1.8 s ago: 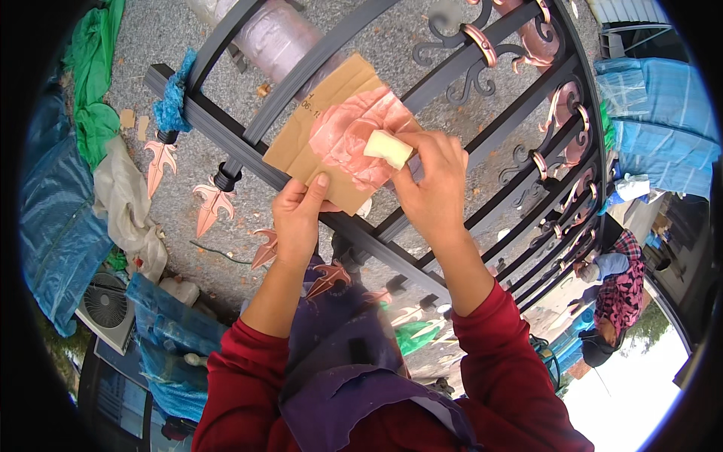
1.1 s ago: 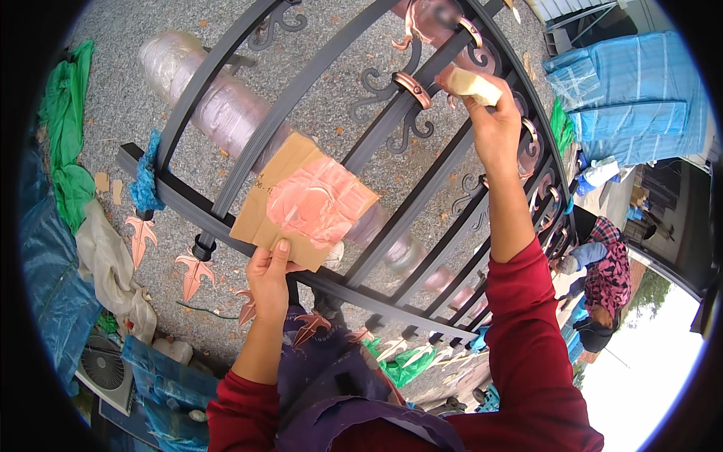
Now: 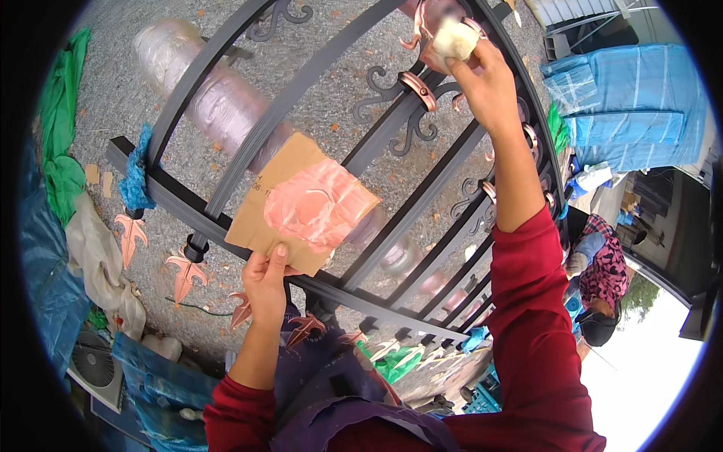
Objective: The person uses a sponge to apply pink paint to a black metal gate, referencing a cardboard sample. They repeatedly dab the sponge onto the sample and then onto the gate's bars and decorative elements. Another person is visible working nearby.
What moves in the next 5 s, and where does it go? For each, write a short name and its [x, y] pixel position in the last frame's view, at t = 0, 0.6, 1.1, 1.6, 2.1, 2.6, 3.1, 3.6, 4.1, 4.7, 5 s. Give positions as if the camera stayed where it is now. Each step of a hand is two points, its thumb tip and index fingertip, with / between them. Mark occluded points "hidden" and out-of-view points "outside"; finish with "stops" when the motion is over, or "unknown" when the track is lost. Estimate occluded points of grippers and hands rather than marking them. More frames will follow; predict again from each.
cardboard palette with pink paint: [302, 205] [300, 204] [300, 204] [304, 205] [309, 209] [307, 210] [284, 197] [417, 291] [432, 288] [481, 279] [489, 282]
yellow sponge: [453, 41] [476, 105] [486, 101] [478, 107] outside outside [401, 304] [482, 339] [487, 322] [509, 311] [506, 297]
left hand: [280, 247]/[285, 239] [277, 246]/[281, 237] [277, 247]/[281, 236] [283, 247]/[288, 242] [287, 249]/[292, 244] [284, 250]/[289, 243] [265, 236]/[269, 225] [397, 323]/[396, 307] [414, 313]/[414, 303] [464, 300]/[459, 294] [476, 303]/[471, 294]
right hand: [457, 60]/[464, 45] [482, 115]/[484, 100] [484, 113]/[486, 99] [485, 116]/[488, 102] outside outside [403, 305]/[411, 290] [475, 343]/[485, 337] [481, 327]/[485, 319] [502, 314]/[508, 308] [501, 305]/[508, 299]

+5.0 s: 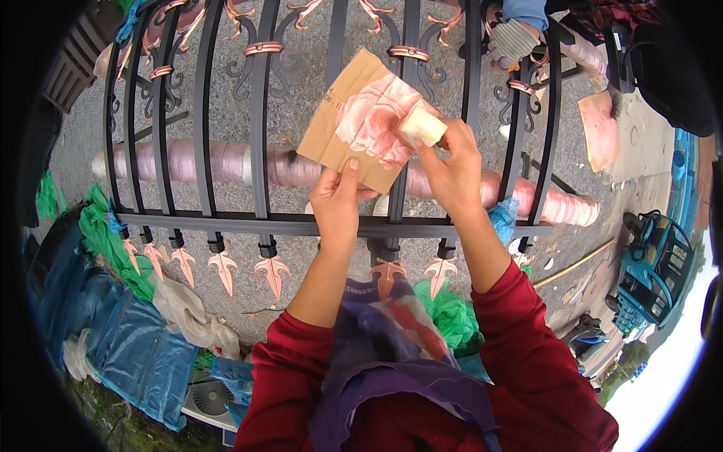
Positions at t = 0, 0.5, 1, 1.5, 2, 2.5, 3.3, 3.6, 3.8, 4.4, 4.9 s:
cardboard palette with pink paint: [365, 121] [347, 104] [351, 108] [351, 108] [351, 107] [351, 108] [348, 107] [345, 108] [346, 108] stops
yellow sponge: [420, 125] [482, 72] [442, 3] [443, 3] outside outside [403, 88] [396, 105] [409, 94] [413, 4] [411, 8]
left hand: [353, 160]/[358, 154] [334, 141]/[341, 138] [332, 141]/[335, 137] [333, 142]/[337, 139] [333, 143]/[337, 138] [333, 143]/[338, 141] [338, 140]/[342, 137] [340, 141]/[342, 134] [340, 140]/[343, 134] [336, 145]/[341, 141] [337, 145]/[341, 141]
right hand: [423, 142]/[428, 127] [477, 86]/[480, 73] [455, 11]/outside [458, 10]/outside [485, 5]/[491, 1] outside [408, 89]/[389, 72] [407, 104]/[390, 89] [421, 91]/[402, 78] [413, 2]/outside outside

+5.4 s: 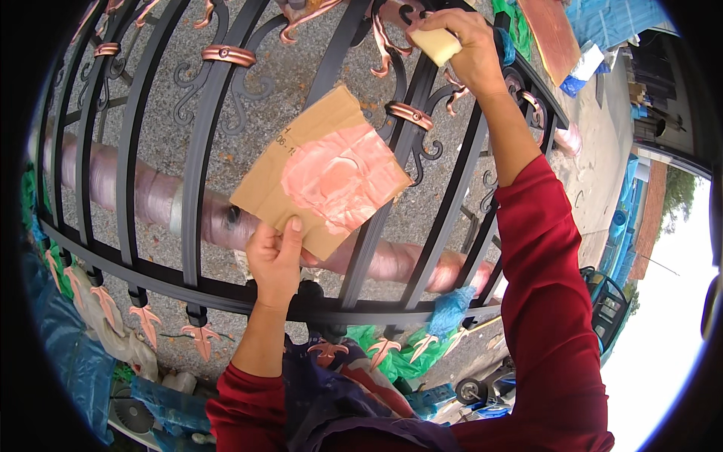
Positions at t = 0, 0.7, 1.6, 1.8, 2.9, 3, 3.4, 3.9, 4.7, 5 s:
cardboard palette with pink paint: [321, 173] hidden [324, 175] [325, 175] [319, 170] [322, 170] [321, 169] [312, 172] [287, 173] [290, 172]
yellow sponge: [435, 44] [410, 10] [421, 2] [401, 14] [416, 63] [394, 85] [485, 122] [559, 196] [552, 190] [535, 164]
right hand: [437, 39]/[420, 34] [422, 16]/[412, 4] [428, 19]/[430, 13] [416, 26]/[418, 16] [416, 61]/[406, 51] [409, 71]/[389, 68] [487, 130]/[488, 107] [551, 198]/[552, 191] [544, 193]/[548, 189] [530, 175]/[536, 171]

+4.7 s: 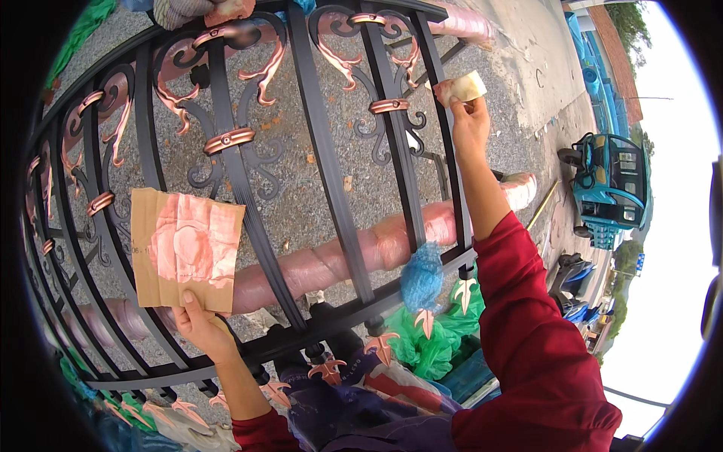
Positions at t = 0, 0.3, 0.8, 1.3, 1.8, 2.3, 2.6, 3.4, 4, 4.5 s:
cardboard palette with pink paint: [186, 251] [186, 250] [187, 251] [200, 239] [188, 347] [134, 380] [116, 390] [163, 449] [85, 340] [74, 293]
yellow sponge: [461, 88] [425, 75] [439, 86] [437, 236] [351, 367] [313, 405] [311, 430] [377, 403] [111, 335] [78, 290]
left hand: [184, 294]/[184, 283] [183, 295]/[185, 283] [183, 296]/[185, 283] [193, 282]/[198, 271] [189, 382]/[191, 368] [151, 409]/[153, 400] [137, 417]/[136, 407] outside [106, 374]/[114, 371] [87, 329]/[92, 319]
right hand: [454, 98]/[457, 90] [428, 90]/[433, 81] [440, 96]/[444, 89] [436, 247]/[439, 236] [363, 373]/[355, 363] [327, 416]/[328, 405] [333, 441]/[325, 430] [383, 411]/[382, 399] [124, 360]/[114, 328] [89, 307]/[81, 290]

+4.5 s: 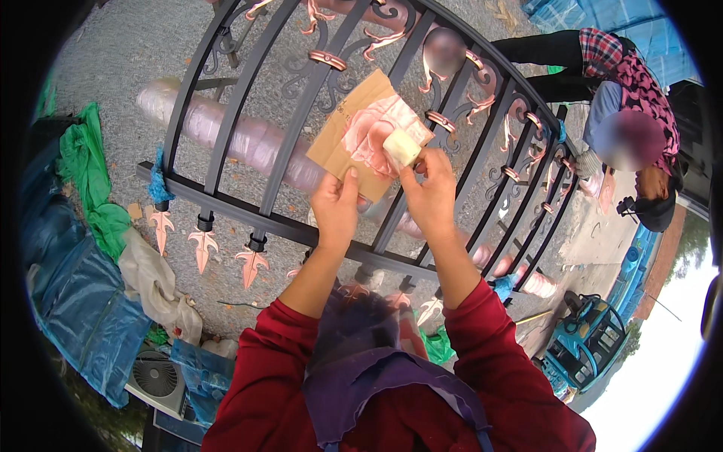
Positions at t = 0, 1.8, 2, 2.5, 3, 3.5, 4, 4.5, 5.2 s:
cardboard palette with pink paint: [368, 136] [368, 145] [369, 144] [370, 143] [369, 143] [367, 140] [356, 186] [439, 292] [386, 351]
yellow sponge: [401, 148] [465, 43] [462, 51] [468, 49] [492, 43] [497, 117] [390, 266] [413, 347] [371, 377]
left hand: [352, 168]/[356, 165] [350, 173]/[351, 170] [349, 172]/[351, 169] [350, 172]/[351, 168] [350, 171]/[351, 169] [345, 166]/[348, 165] [338, 223]/[337, 207] [415, 322]/[414, 310] [361, 378]/[362, 372]
right hand: [407, 169]/[413, 155] [476, 49]/[478, 46] [475, 53]/[476, 50] [482, 50]/[480, 46] [499, 52]/[503, 47] [492, 134]/[499, 136] [400, 282]/[405, 275] [418, 358]/[423, 349] outside

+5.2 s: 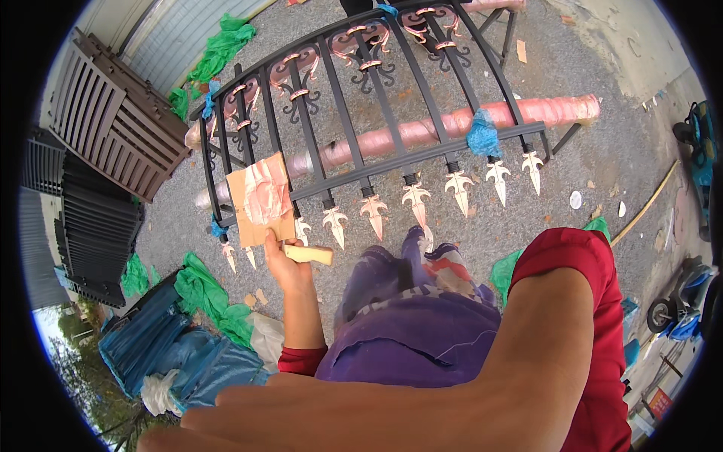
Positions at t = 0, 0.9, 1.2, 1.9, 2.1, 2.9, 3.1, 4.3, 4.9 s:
cardboard palette with pink paint: [261, 200] [226, 293] [221, 312] [213, 324] [215, 322] [219, 320] [219, 317] [221, 330] [221, 351]
yellow sponge: [308, 254] [276, 319] [269, 332] [256, 340] [258, 339] [260, 336] [261, 333] [263, 344] [259, 359]
left hand: [267, 234]/[276, 235] [239, 315]/[248, 317] [236, 331]/[245, 332] [226, 340]/[234, 340] [228, 338]/[235, 338] [230, 337]/[238, 335] [230, 335]/[239, 334] [234, 345]/[242, 344] [234, 363]/[240, 361]
right hand: outside outside [199, 431]/[199, 433] unknown

